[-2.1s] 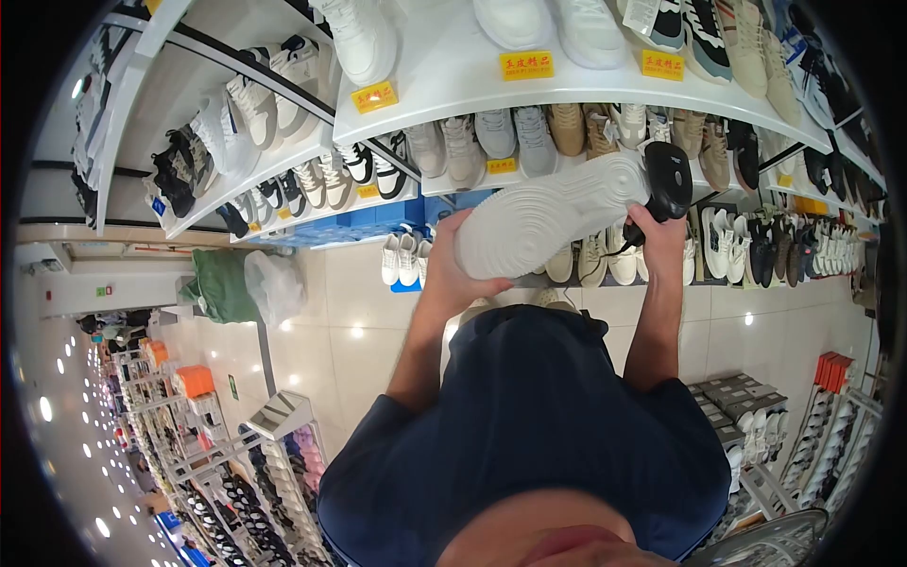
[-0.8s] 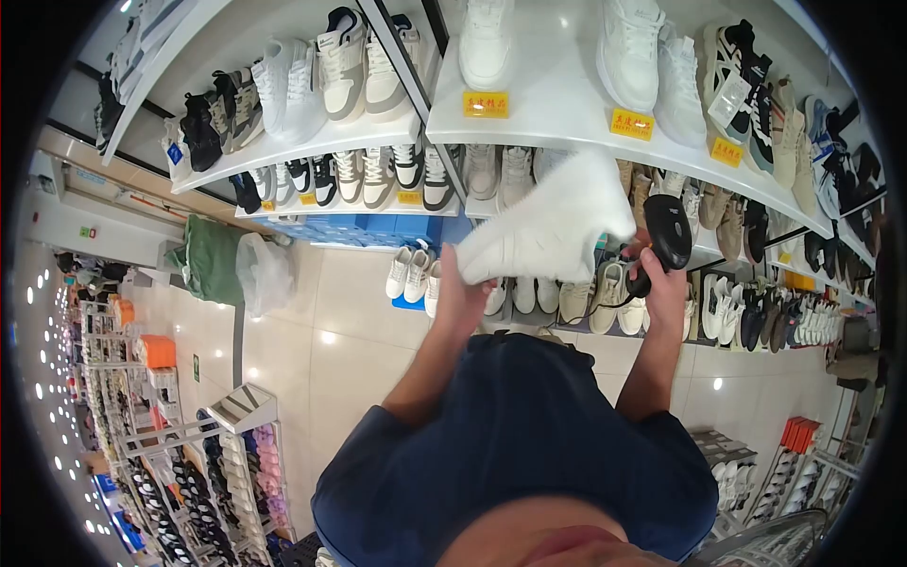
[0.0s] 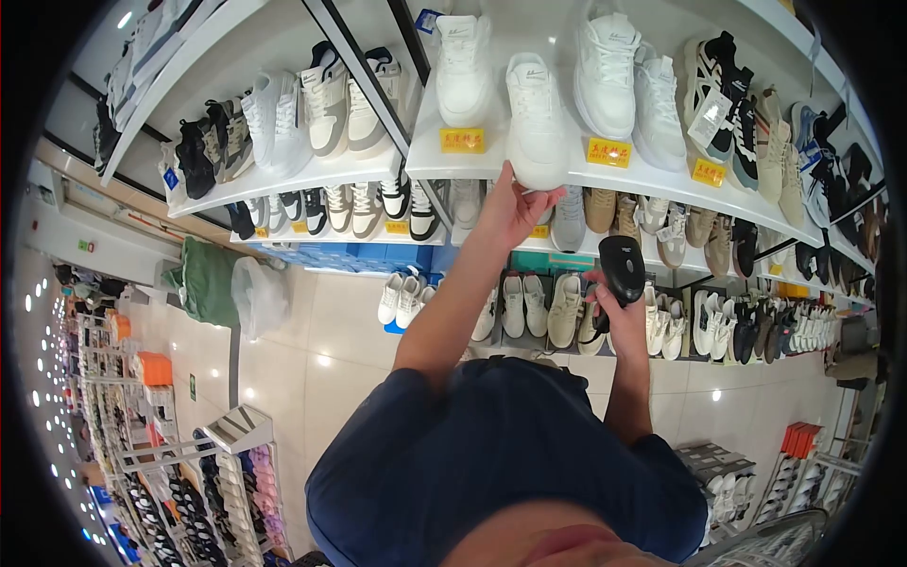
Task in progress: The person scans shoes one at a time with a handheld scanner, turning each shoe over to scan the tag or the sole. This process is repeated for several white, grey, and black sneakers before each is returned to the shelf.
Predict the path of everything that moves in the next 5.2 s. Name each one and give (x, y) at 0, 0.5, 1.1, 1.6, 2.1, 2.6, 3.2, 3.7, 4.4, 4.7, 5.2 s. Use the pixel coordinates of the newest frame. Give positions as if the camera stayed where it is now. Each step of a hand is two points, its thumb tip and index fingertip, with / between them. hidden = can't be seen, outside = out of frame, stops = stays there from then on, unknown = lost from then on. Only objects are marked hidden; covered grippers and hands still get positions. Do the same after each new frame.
black handheld scanner: (621, 271) (618, 266) (620, 264) (613, 262) (617, 261) (641, 213) (643, 247) (612, 283) (541, 300) (521, 296) (501, 273)
white sneaker: (536, 122) (538, 101) stops
white sneaker with blue tag: (462, 68) (462, 68) (462, 68) (468, 58) (463, 59) (520, 253) (524, 257) (484, 304) (429, 305) (414, 306) (401, 305)
left hand: (507, 157)/(544, 168) (565, 157)/(525, 108) (521, 107)/(471, 69) (499, 92)/(435, 67) (478, 124)/(435, 80) (479, 311)/(499, 275) (465, 318)/(460, 267) (391, 295)/(419, 282) (343, 287)/(381, 289) (332, 287)/(369, 287) (320, 297)/(349, 287)
right hand: (599, 288)/(596, 271) (597, 285)/(592, 274) (598, 280)/(594, 269) (592, 279)/(589, 268) (595, 276)/(592, 266) (611, 228)/(620, 200) (609, 251)/(622, 240) (571, 290)/(585, 282) (500, 308)/(513, 307) (485, 298)/(494, 296) (473, 279)/(488, 275)

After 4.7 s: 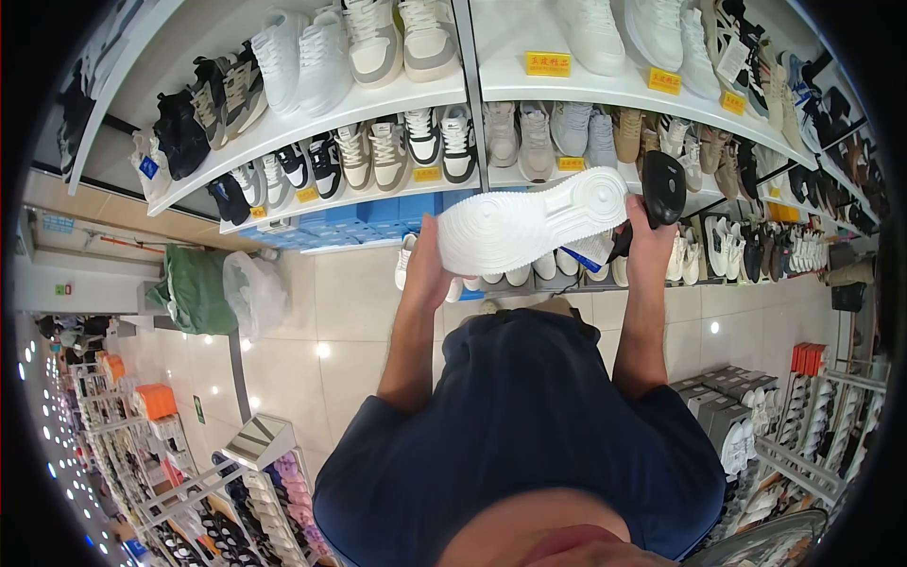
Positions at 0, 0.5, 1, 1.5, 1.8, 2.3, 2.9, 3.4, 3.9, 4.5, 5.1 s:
black handheld scanner: (662, 190) (631, 173) (661, 175) (684, 187) (681, 189) (684, 188) (703, 190) (707, 188) (710, 187) (708, 163) (698, 159)
white sneaker with blue tag: (531, 223) (513, 224) (544, 210) (591, 199) (603, 197) (614, 182) (629, 174) (643, 168) (627, 169) (617, 201) (561, 1)
left hand: (425, 215)/(466, 212) (416, 227)/(446, 212) (450, 212)/(471, 193) (514, 209)/(532, 178) (544, 217)/(562, 193) (565, 215)/(572, 184) (580, 193)/(581, 169) (578, 198)/(580, 168) (559, 187)/(567, 165) (591, 264)/(586, 226) (591, 40)/(545, 11)
right hand: (629, 195)/(629, 195) (608, 180)/(610, 179) (641, 179)/(644, 168) (672, 186)/(667, 180) (673, 186)/(663, 183) (679, 184)/(663, 176) (696, 187)/(681, 171) unknown

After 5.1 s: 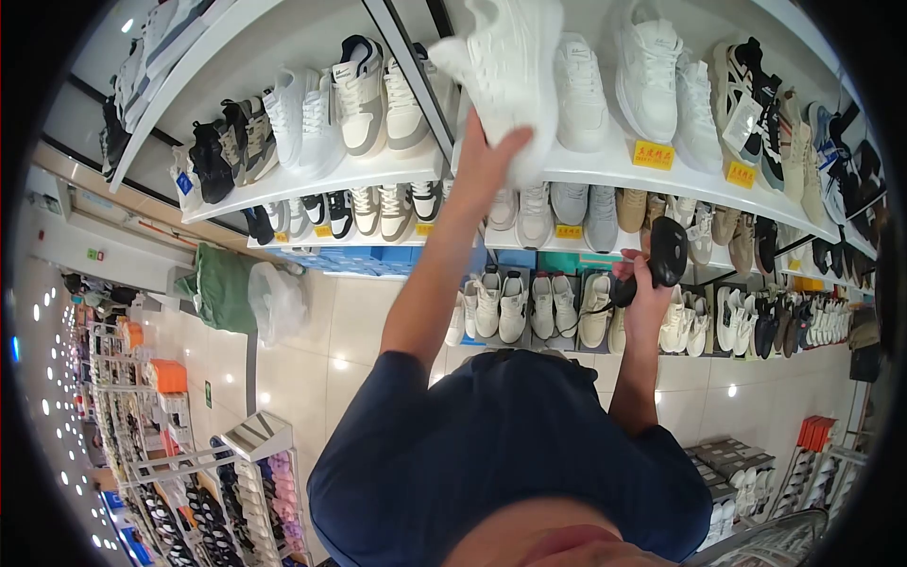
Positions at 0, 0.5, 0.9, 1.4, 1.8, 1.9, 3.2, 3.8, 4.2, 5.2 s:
black handheld scanner: (666, 254) (668, 255) (668, 249) (657, 257) (630, 256) (623, 255) (487, 275) (520, 248) (516, 250) (462, 246)
white sneaker with blue tag: (510, 82) (512, 52) (511, 58) (514, 75) stops
white, grey and navy sneaker: (408, 102) (408, 102) (408, 102) (408, 102) (408, 102) (408, 102) (421, 96) (406, 81) (380, 59) (396, 255)
left hand: (530, 132)/(496, 94) (545, 86)/(481, 60) (547, 107)/(481, 75) (541, 124)/(489, 95) (475, 214)/(453, 194) (452, 213)/(428, 195) (409, 154)/(388, 120) (393, 110)/(370, 94) (357, 114)/(323, 97) (294, 295)/(291, 264)
right hand: (641, 257)/(647, 237) (645, 262)/(639, 258) (645, 256)/(640, 253) (635, 268)/(634, 259) (607, 267)/(602, 267) (601, 266)/(596, 267) (464, 285)/(467, 280) (496, 261)/(494, 260) (493, 263)/(492, 263) (439, 259)/(456, 243)

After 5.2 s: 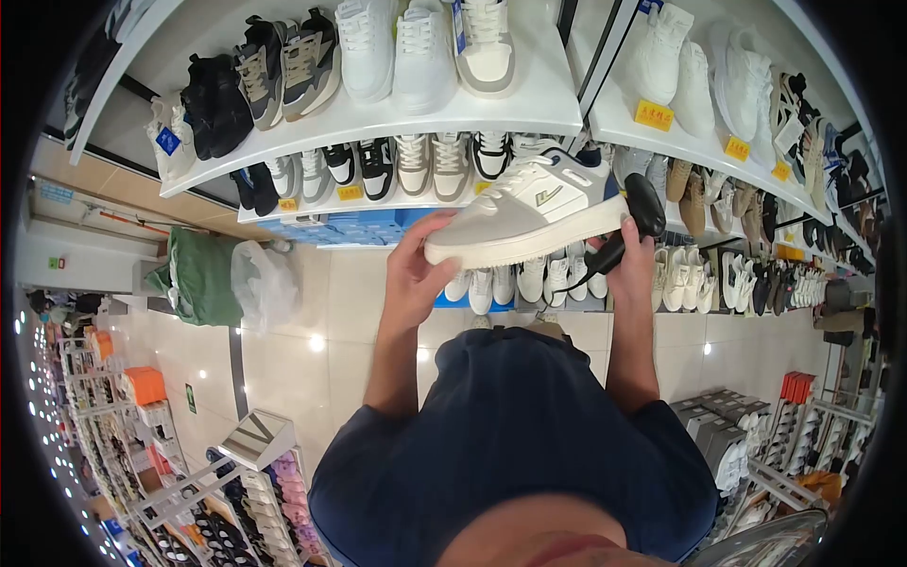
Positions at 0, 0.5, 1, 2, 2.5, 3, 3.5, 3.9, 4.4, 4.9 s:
black handheld scanner: (642, 208) (642, 248) (644, 257) (641, 254) (632, 264) (633, 262) (635, 264) (626, 265) (619, 252) (630, 237)
white, grey and navy sneaker: (530, 213) (544, 231) (518, 234) (509, 254) (514, 263) (506, 263) (507, 262) (499, 266) (498, 286) (515, 260)
left hand: (460, 263)/(450, 218) (452, 270)/(460, 225) (413, 259)/(423, 228) (397, 250)/(424, 236) (407, 248)/(444, 246) (415, 285)/(423, 232) (411, 293)/(410, 228) (390, 277)/(406, 230) (434, 298)/(416, 243) (444, 291)/(453, 260)
right hand: (623, 220)/(623, 205) (637, 251)/(621, 238) (623, 259)/(627, 245) (606, 267)/(613, 240) (594, 294)/(612, 253) (608, 279)/(613, 260) (608, 280)/(612, 260) (600, 282)/(604, 263) (601, 268)/(602, 242) (617, 252)/(614, 226)

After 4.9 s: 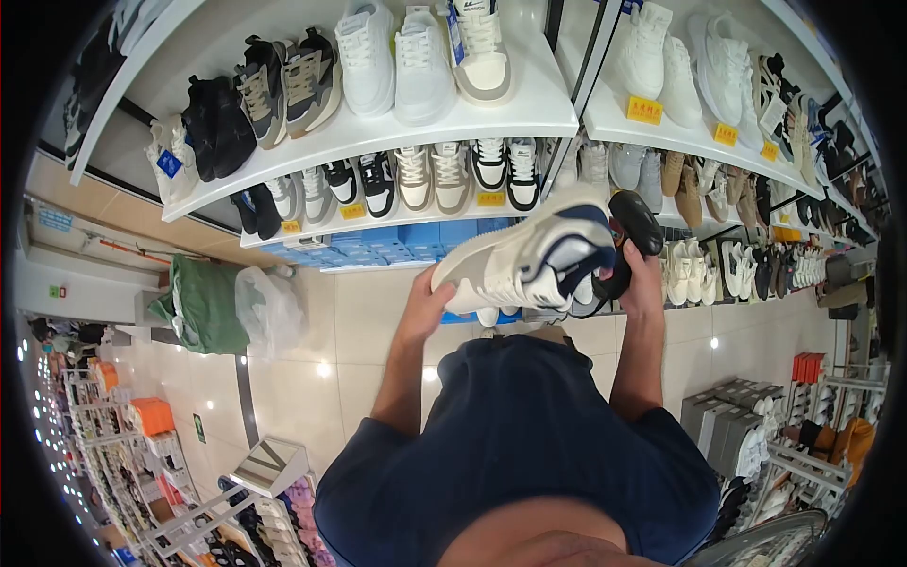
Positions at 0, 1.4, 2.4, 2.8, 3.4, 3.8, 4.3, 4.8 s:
black handheld scanner: (635, 225) (652, 224) (646, 215) (643, 213) (646, 212) (644, 213) (629, 197) (604, 229)
white, grey and navy sneaker: (527, 258) (539, 67) stops
white, grey and navy sneaker with blue tag: (479, 50) (479, 50) (479, 50) (479, 50) (475, 48) (467, 35) (541, 177) (546, 247)
left hand: (460, 293)/(467, 263) (560, 118)/(514, 96) (512, 81)/(467, 43) (504, 56)/(470, 39) (496, 15)/outside (477, 6)/outside (510, 176)/(483, 170) (532, 258)/(519, 228)
right hand: (625, 240)/(619, 217) (641, 233)/(632, 218) (634, 225)/(627, 210) (633, 223)/(625, 208) (632, 225)/(627, 209) (633, 222)/(628, 207) (614, 217)/(607, 189) (580, 258)/(583, 225)

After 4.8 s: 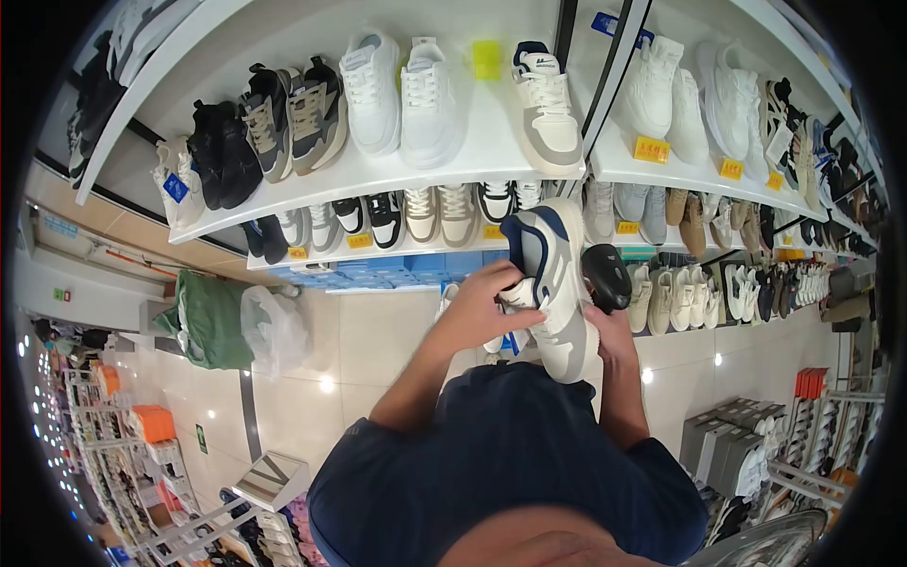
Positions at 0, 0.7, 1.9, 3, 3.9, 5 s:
black handheld scanner: (607, 278) (608, 291) (673, 300) (728, 271) (702, 258) (609, 244)
white, grey and navy sneaker with blue tag: (550, 288) (551, 307) (642, 251) (654, 280) (622, 255) (511, 264)
left hand: (535, 315)/(523, 284) (534, 328)/(531, 306) (644, 341)/(621, 296) (605, 332)/(582, 282) (530, 282)/(539, 258) (399, 227)/(424, 207)
right hand: (582, 308)/(586, 272) (584, 322)/(586, 283) (640, 334)/(641, 292) (713, 286)/(707, 262) (697, 264)/(677, 251) (600, 254)/(576, 248)

